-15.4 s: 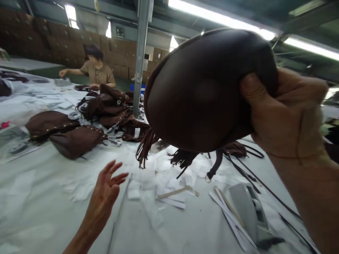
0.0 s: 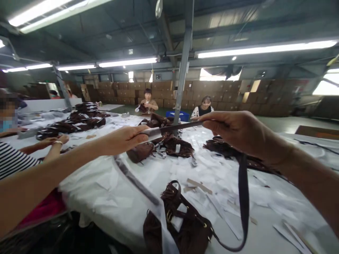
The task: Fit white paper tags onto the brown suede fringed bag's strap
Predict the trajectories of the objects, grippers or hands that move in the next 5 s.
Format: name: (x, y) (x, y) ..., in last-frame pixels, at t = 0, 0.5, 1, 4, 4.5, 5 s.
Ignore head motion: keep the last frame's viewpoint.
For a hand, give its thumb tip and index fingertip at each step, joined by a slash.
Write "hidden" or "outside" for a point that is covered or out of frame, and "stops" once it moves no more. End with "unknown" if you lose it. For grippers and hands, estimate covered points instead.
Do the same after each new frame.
brown suede fringed bag: (177, 226) (176, 215) (159, 224) (168, 217) (172, 209) (173, 210)
long translucent white strap sleeve: (146, 193) (110, 191) (74, 233) (76, 201) (111, 203) (122, 209)
left hand: (152, 138)/(150, 142) (162, 135)/(162, 149) (116, 169)/(117, 169) (120, 162)/(120, 173) (151, 168)/(141, 177) (152, 174)/(158, 172)
right hand: (200, 127)/(194, 126) (174, 132)/(175, 140) (159, 135)/(164, 144) (187, 154)/(184, 154) (183, 168)/(184, 175) (183, 189)/(188, 202)

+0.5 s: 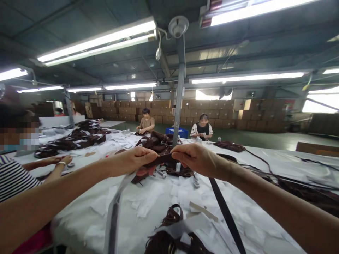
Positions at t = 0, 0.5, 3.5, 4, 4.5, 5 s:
brown suede fringed bag: (176, 238) (159, 248) (168, 242) (172, 235) (173, 238) (175, 248)
long translucent white strap sleeve: (114, 212) outside (78, 224) (110, 228) (120, 237) (140, 243)
left hand: (162, 156)/(162, 169) (121, 189)/(120, 189) (122, 182)/(121, 194) (151, 188)/(141, 199) (151, 195)/(158, 194) (171, 200)/(173, 211)
right hand: (172, 153)/(174, 160) (160, 156)/(164, 164) (184, 174)/(182, 174) (182, 189)/(183, 197) (183, 212)/(189, 228) (182, 210)/(185, 226)

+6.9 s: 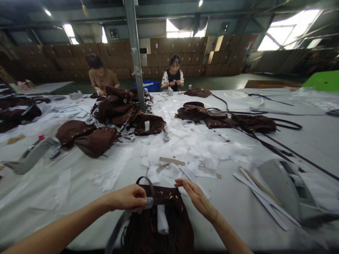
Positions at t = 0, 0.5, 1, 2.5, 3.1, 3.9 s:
brown suede fringed bag: (159, 222) (161, 223) (153, 214) (158, 215) (157, 226) (158, 225)
long translucent white strap sleeve: (116, 230) (119, 221) (99, 218) (114, 207) (120, 218) (120, 215)
left hand: (149, 203)/(143, 206) (146, 192)/(143, 196) (125, 183)/(119, 188) (149, 166)/(147, 172) (154, 191)/(151, 194) (152, 184)/(146, 188)
right hand: (184, 180)/(176, 181) (178, 212)/(173, 193) (184, 198)/(182, 186) (173, 182)/(170, 185) (164, 202)/(164, 196) (165, 200)/(165, 196)

